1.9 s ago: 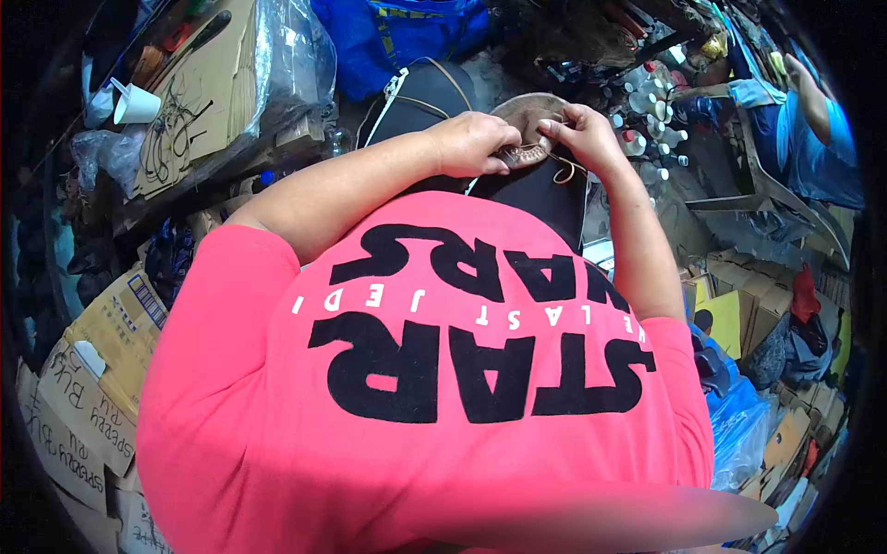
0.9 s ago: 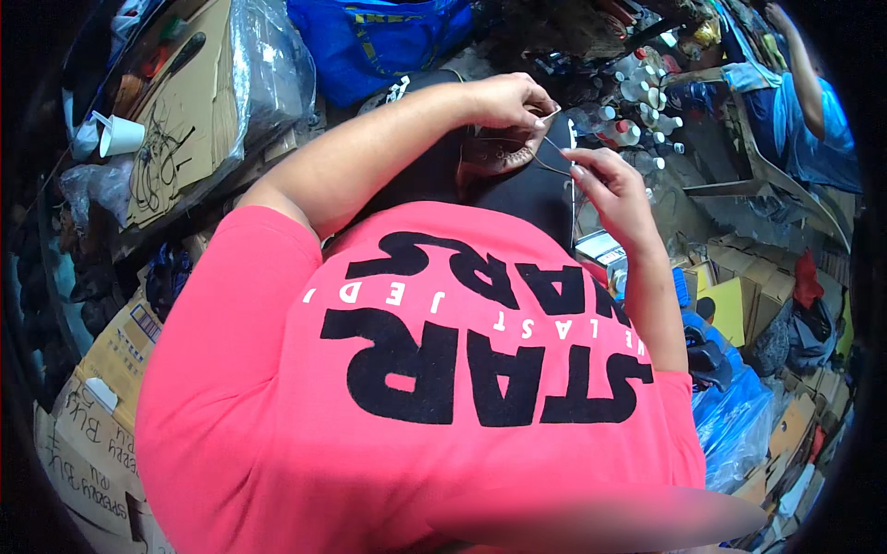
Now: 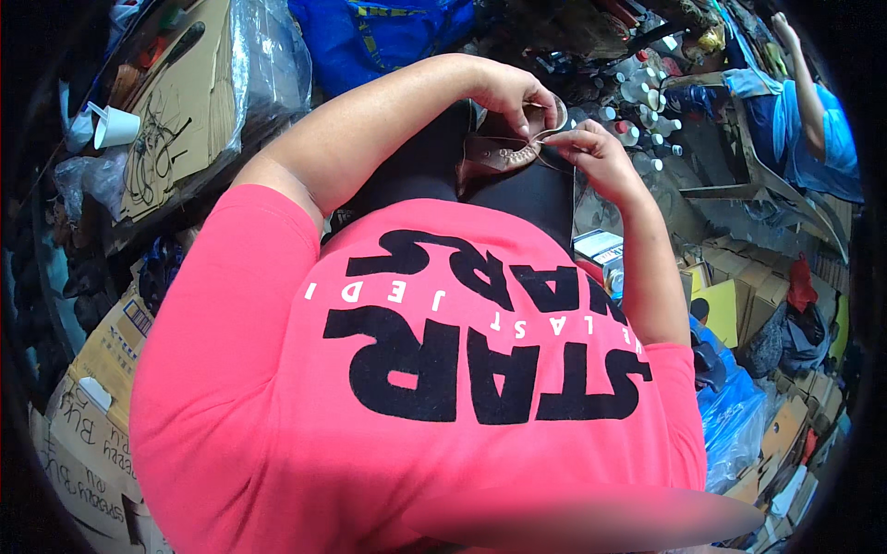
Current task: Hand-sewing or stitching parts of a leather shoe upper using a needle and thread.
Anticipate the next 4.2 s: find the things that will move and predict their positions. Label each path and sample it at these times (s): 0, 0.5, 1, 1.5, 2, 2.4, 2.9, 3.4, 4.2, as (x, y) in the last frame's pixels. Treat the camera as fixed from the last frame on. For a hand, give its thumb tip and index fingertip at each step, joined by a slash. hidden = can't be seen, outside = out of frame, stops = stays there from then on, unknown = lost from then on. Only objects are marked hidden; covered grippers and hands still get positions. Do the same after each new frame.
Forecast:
tan sewing thread: (547, 133) (529, 138) (512, 137) (515, 129) (513, 140) (511, 141) (501, 156) (526, 141) (504, 134)
metal sewing needle: (541, 140) (535, 143) (534, 141) (535, 143) (535, 141) (535, 142) (534, 141) (536, 136) (513, 129)
left hand: (526, 138)/(548, 132) (491, 90)/(525, 89) (484, 130)/(489, 126) (485, 128)/(495, 119) (490, 127)/(504, 127) (488, 126)/(502, 129) (509, 134)/(518, 131) (512, 136)/(516, 125) (493, 118)/(494, 110)
right hand: (568, 154)/(554, 141) (548, 163)/(543, 148) (555, 162)/(542, 142) (555, 172)/(543, 151) (561, 153)/(544, 141) (561, 153)/(543, 141) (554, 156)/(540, 137) (546, 152)/(539, 135) (543, 156)/(535, 140)

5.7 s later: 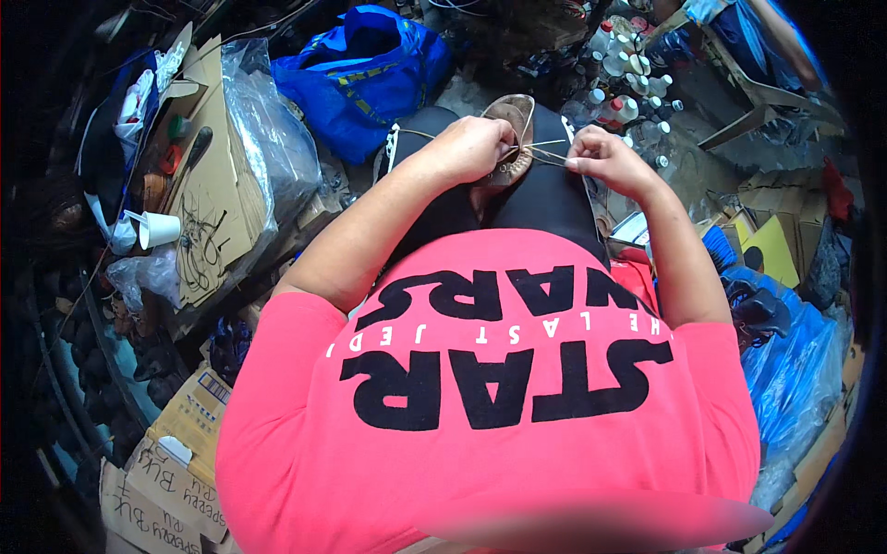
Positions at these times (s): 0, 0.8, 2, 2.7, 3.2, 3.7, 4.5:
tan sewing thread: (535, 148) (509, 139) (487, 150) (479, 143) (534, 137) stops
metal sewing needle: (550, 162) hidden hidden hidden (544, 145) hidden hidden
left hand: (503, 148)/(503, 144) (415, 124)/(414, 126) (366, 138)/(363, 144) (322, 146)/(322, 156) (520, 144)/(520, 114) (522, 146)/(525, 139) (515, 151)/(534, 142)
right hand: (568, 161)/(572, 158) (606, 113)/(601, 113) (580, 149)/(594, 165) (583, 146)/(588, 157) (552, 138)/(550, 130) (553, 149)/(550, 142) (551, 153)/(537, 145)

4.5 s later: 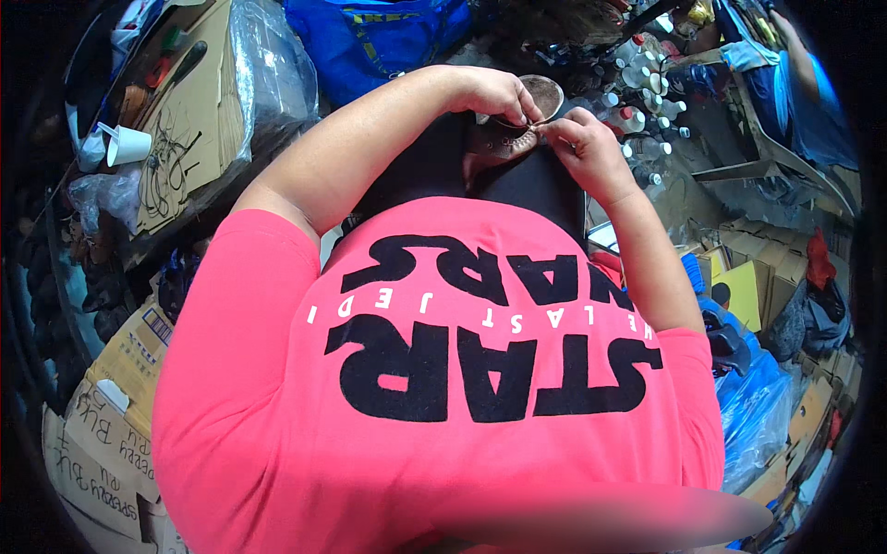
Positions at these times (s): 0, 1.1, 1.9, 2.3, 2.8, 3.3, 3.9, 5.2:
tan sewing thread: (539, 125) (528, 128) (497, 111) (552, 144) (552, 144) (553, 149) (533, 128) (542, 117)
metal sewing needle: hidden hidden hidden hidden hidden (565, 152) (550, 138) (538, 131)
left hand: (519, 130)/(540, 126) (475, 111)/(473, 102) (356, 69)/(358, 47) (498, 167)/(510, 138) (536, 117)/(542, 92) (547, 127)/(551, 102) (528, 124)/(545, 125) (521, 104)/(541, 90)
right hand: (557, 140)/(545, 129) (603, 99)/(594, 106) (629, 172)/(633, 154) (538, 112)/(548, 101) (544, 127)/(558, 134) (575, 174)/(578, 187) (569, 153)/(560, 141) (551, 141)/(547, 131)

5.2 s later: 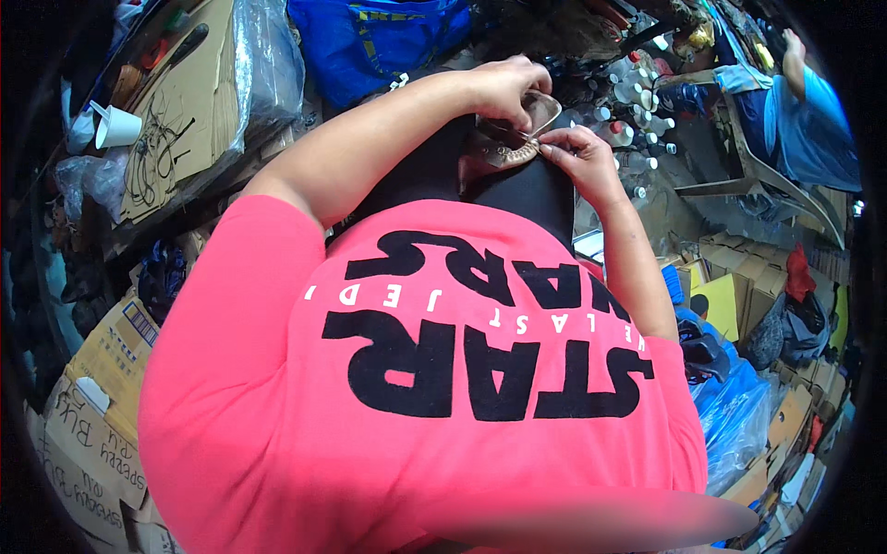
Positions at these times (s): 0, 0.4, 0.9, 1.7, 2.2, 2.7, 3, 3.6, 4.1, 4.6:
tan sewing thread: (539, 127) (519, 133) (526, 137) (530, 139) (530, 138) (529, 137) (534, 133) (525, 136) (535, 127) (537, 151)
metal sewing needle: (535, 141) (531, 141) (535, 140) (536, 140) (535, 140) (535, 140) (536, 139) (518, 133) hidden hidden
left hand: (519, 113)/(540, 101) (480, 125)/(495, 119) (508, 127)/(520, 124) (510, 131)/(520, 132) (511, 129)/(522, 128) (513, 131)/(523, 130) (517, 133)/(522, 129) (504, 135)/(509, 126) (505, 134)/(507, 128) (515, 135)/(514, 130)
right hand: (547, 152)/(543, 141) (542, 169)/(537, 147) (556, 154)/(545, 140) (558, 153)/(542, 139) (559, 156)/(542, 139) (557, 156)/(541, 137) (555, 154)/(540, 136) (546, 151)/(539, 130) (547, 142)/(551, 142) (558, 169)/(559, 156)

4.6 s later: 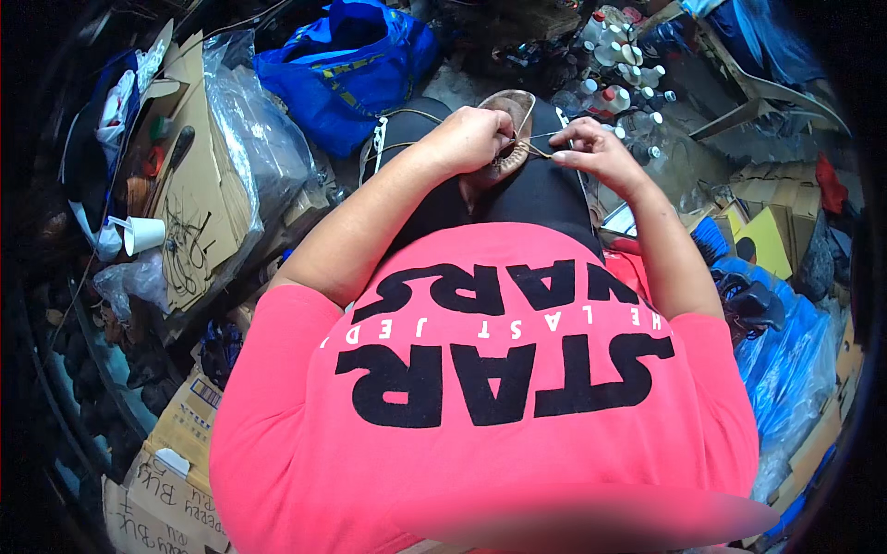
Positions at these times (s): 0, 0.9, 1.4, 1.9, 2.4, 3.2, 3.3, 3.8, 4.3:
tan sewing thread: (534, 148) (528, 138) (499, 131) (490, 136) (518, 141) (484, 140) (476, 140) (519, 116) (521, 122)
metal sewing needle: hidden hidden (431, 96) hidden hidden hidden hidden (531, 131) hidden
metal sewing needle: (542, 136) (581, 104) (603, 87) hidden hidden hidden hidden (534, 136) hidden
left hand: (505, 141)/(503, 136) (509, 140)/(504, 134) (419, 98)/(419, 102) (220, 151)/(221, 140) (451, 154)/(456, 124) (376, 152)/(374, 151) (348, 147)/(352, 142) (513, 133)/(508, 113) (516, 136)/(514, 131)
right hand: (557, 161)/(555, 147) (553, 131)/(551, 127) (618, 90)/(611, 89) (691, 153)/(688, 145) (571, 155)/(562, 131) (592, 136)/(603, 149) (605, 134)/(604, 144) (544, 130)/(541, 124) (536, 141)/(532, 133)

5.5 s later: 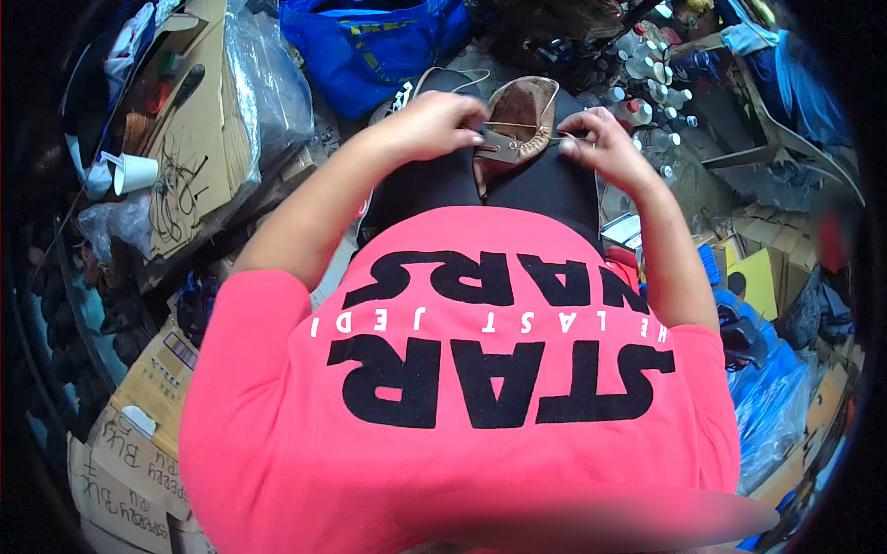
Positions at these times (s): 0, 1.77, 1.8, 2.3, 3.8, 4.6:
brown leather shoe upper: (517, 126) (524, 152) (526, 151) (524, 142) (525, 134) (530, 135)
tan sewing thread: (524, 127) (478, 83) (478, 83) (567, 139) (538, 133) (549, 132)
metal sewing needle: hidden hidden hidden (572, 143) (547, 143) (549, 142)
left hand: (479, 135)/(484, 109) (562, 140)/(569, 114) (562, 142)/(568, 116) (554, 134)/(554, 127) (488, 118)/(514, 110) (511, 132)/(524, 128)
right hand: (563, 146)/(567, 129) (556, 154)/(565, 166) (556, 156)/(564, 168) (591, 170)/(586, 167) (564, 169)/(555, 150) (567, 165)/(557, 145)

